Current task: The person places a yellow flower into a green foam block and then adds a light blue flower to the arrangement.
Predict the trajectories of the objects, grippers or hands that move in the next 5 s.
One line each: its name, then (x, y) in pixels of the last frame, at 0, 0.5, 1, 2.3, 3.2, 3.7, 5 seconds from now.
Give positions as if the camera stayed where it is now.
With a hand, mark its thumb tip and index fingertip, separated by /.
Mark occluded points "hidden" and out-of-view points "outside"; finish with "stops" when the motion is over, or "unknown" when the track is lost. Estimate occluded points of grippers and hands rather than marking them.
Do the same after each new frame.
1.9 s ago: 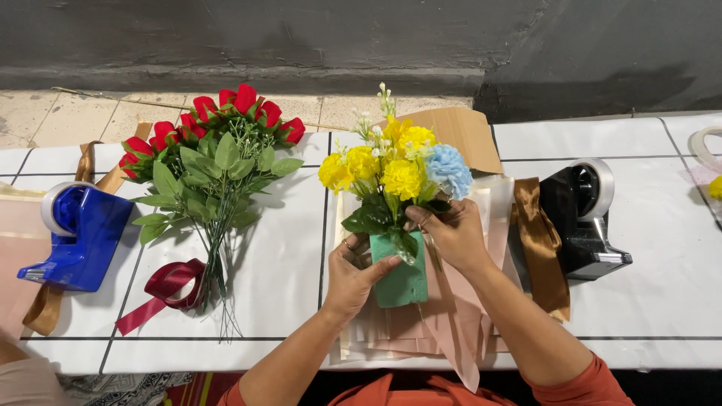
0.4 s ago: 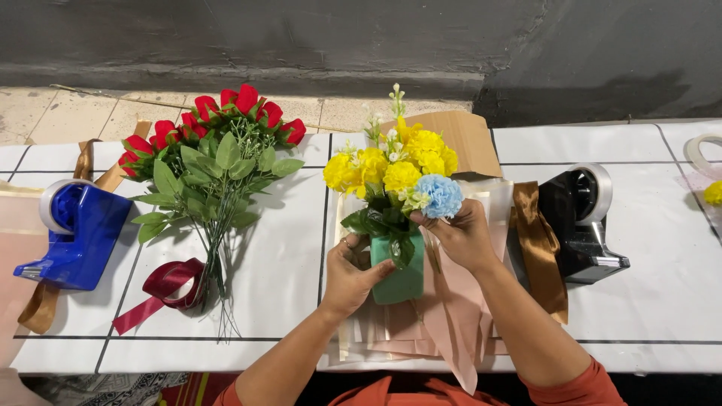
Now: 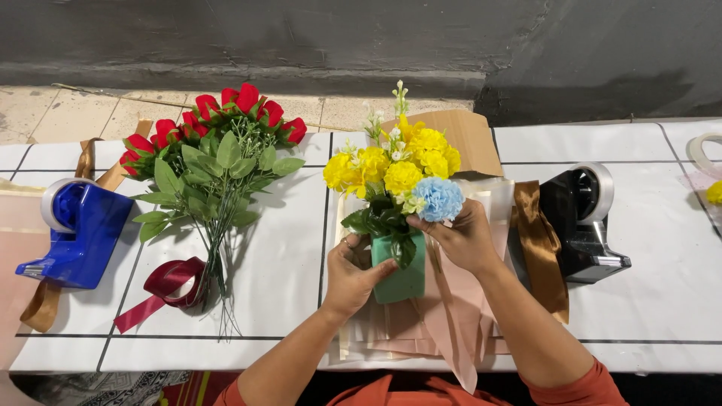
left hand: (402, 263)/(383, 237) (401, 261)/(383, 234) (397, 259)/(377, 235) (399, 263)/(359, 214) (395, 213)/(393, 204) (393, 209)/(397, 203) (385, 205)/(388, 197)
right hand: (407, 223)/(408, 215) (407, 222)/(409, 214) (439, 216)/(437, 208) (399, 255)/(404, 233) (395, 254)/(402, 234) (387, 255)/(397, 238) (394, 260)/(401, 240)

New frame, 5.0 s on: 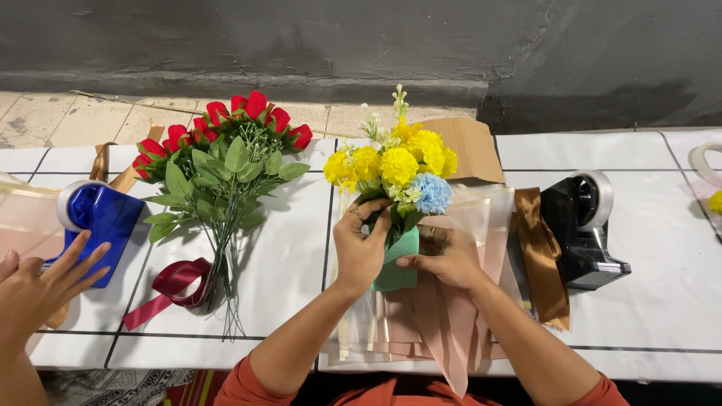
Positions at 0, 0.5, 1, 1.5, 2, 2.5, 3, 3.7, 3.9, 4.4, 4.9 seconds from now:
left hand: (387, 209)/(390, 201) (384, 215)/(389, 203) (391, 198)/(381, 187) (363, 197)/(388, 211) (392, 201)/(385, 199) (382, 201)/(385, 204) (377, 199)/(382, 206) (366, 213)/(365, 192) (394, 260)/(358, 199) (383, 259)/(358, 204) (389, 256)/(378, 216)
right hand: (395, 263)/(402, 244) (404, 258)/(410, 237) (403, 265)/(409, 240) (390, 254)/(402, 240) (391, 258)/(402, 235) (393, 259)/(402, 236) (402, 264)/(408, 243) (400, 263)/(409, 241) (387, 264)/(396, 246) (447, 199)/(437, 182) (435, 202)/(422, 188)

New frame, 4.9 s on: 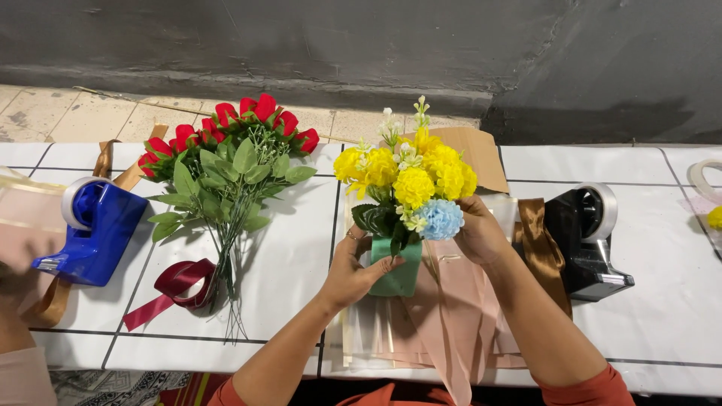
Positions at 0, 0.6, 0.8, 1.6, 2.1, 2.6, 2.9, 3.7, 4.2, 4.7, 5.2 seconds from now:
green foam block with flowers: (395, 261) (396, 266) (400, 267) (408, 271) (411, 273) stops
left hand: (398, 262)/(388, 223) (399, 272)/(395, 234) (403, 272)/(397, 232) (418, 272)/(413, 237) (421, 274)/(416, 237) (421, 275)/(417, 237) (424, 279)/(420, 241) (423, 280)/(417, 237) (423, 276)/(418, 233) (418, 276)/(416, 237) (420, 280)/(416, 240)
right hand: (445, 210)/(432, 196) (450, 215)/(441, 202) (463, 230)/(454, 218) (468, 246)/(460, 235) (468, 250)/(461, 239) (467, 255)/(460, 243) (470, 257)/(464, 245) (470, 262)/(464, 249) stops

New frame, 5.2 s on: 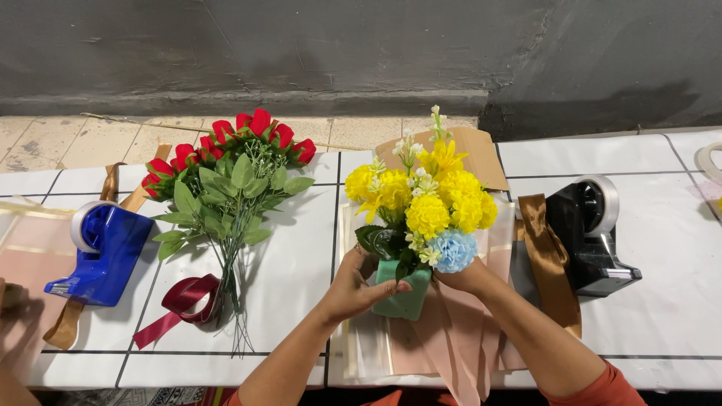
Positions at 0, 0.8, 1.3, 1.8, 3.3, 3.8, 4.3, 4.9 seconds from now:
green foam block with flowers: (402, 283) (401, 287) (404, 290) (405, 296) (406, 296) (392, 275) (382, 267) (364, 260)
left hand: (408, 289)/(402, 250) (413, 291)/(405, 253) (415, 294)/(406, 253) (417, 304)/(398, 260) (416, 300)/(398, 253) (394, 276)/(373, 237) (382, 264)/(364, 236) (365, 254)/(348, 233)
right hand: (462, 269)/(457, 257) (461, 271)/(456, 257) (459, 271)/(456, 258) (453, 270)/(450, 256) (422, 241)/(419, 224) (414, 244)/(409, 227) (415, 226)/(413, 199) (401, 226)/(410, 228)

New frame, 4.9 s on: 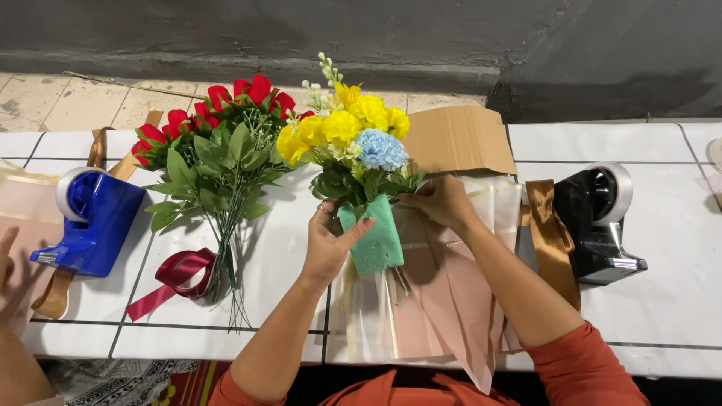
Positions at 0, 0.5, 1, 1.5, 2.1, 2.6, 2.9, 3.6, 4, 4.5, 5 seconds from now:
green foam block with flowers: (371, 230) (374, 235) (365, 248) (357, 246) (349, 261) (356, 252) (359, 249) stops
light blue flower stem: (397, 180) (444, 151) (470, 149) (464, 149) (503, 210) (506, 172) (507, 175) (501, 184) (499, 196) (504, 203) (506, 205)
left hand: (373, 224)/(356, 202) (363, 232)/(350, 209) (368, 236)/(364, 208) (361, 234)/(356, 210) (364, 271)/(376, 228) (378, 259)/(381, 224) (375, 286)/(379, 227) (376, 273)/(390, 261) (376, 272)/(391, 261) (380, 275)/(384, 240) (381, 277)/(381, 233)
right hand: (407, 198)/(416, 201) (444, 180)/(447, 175) (470, 171)/(496, 158) (473, 171)/(479, 159) (487, 170)/(487, 160) (446, 190)/(440, 192) (443, 191)/(435, 192) (442, 216)/(436, 225) (441, 222)/(436, 230) (436, 228)/(435, 233) (433, 239)/(432, 241)

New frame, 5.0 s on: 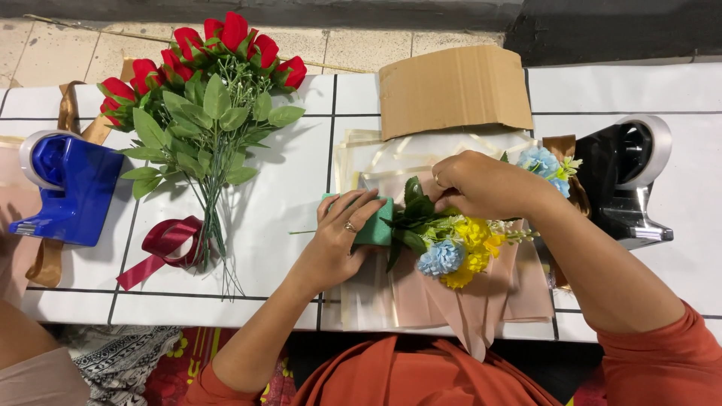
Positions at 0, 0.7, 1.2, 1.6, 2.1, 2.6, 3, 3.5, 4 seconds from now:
light blue flower stem: (532, 168) (519, 164) (512, 164) (508, 166) (506, 170) (508, 194) (510, 195) (493, 199) (506, 190)
left hand: (383, 247)/(383, 200) (384, 248)/(383, 202) (385, 246)/(384, 202) (384, 246)/(382, 202) (383, 246)/(380, 200) (385, 249)/(382, 201) (392, 252)/(407, 211) (392, 250)/(409, 225) (394, 251)/(410, 225)
right hand: (443, 207)/(442, 209) (441, 199)/(437, 206) (432, 199)/(428, 204) (419, 202)/(419, 207) (405, 197)/(403, 199) (453, 213)/(453, 205) (453, 207)/(450, 205) (449, 203)/(448, 200) (447, 207)/(444, 202)

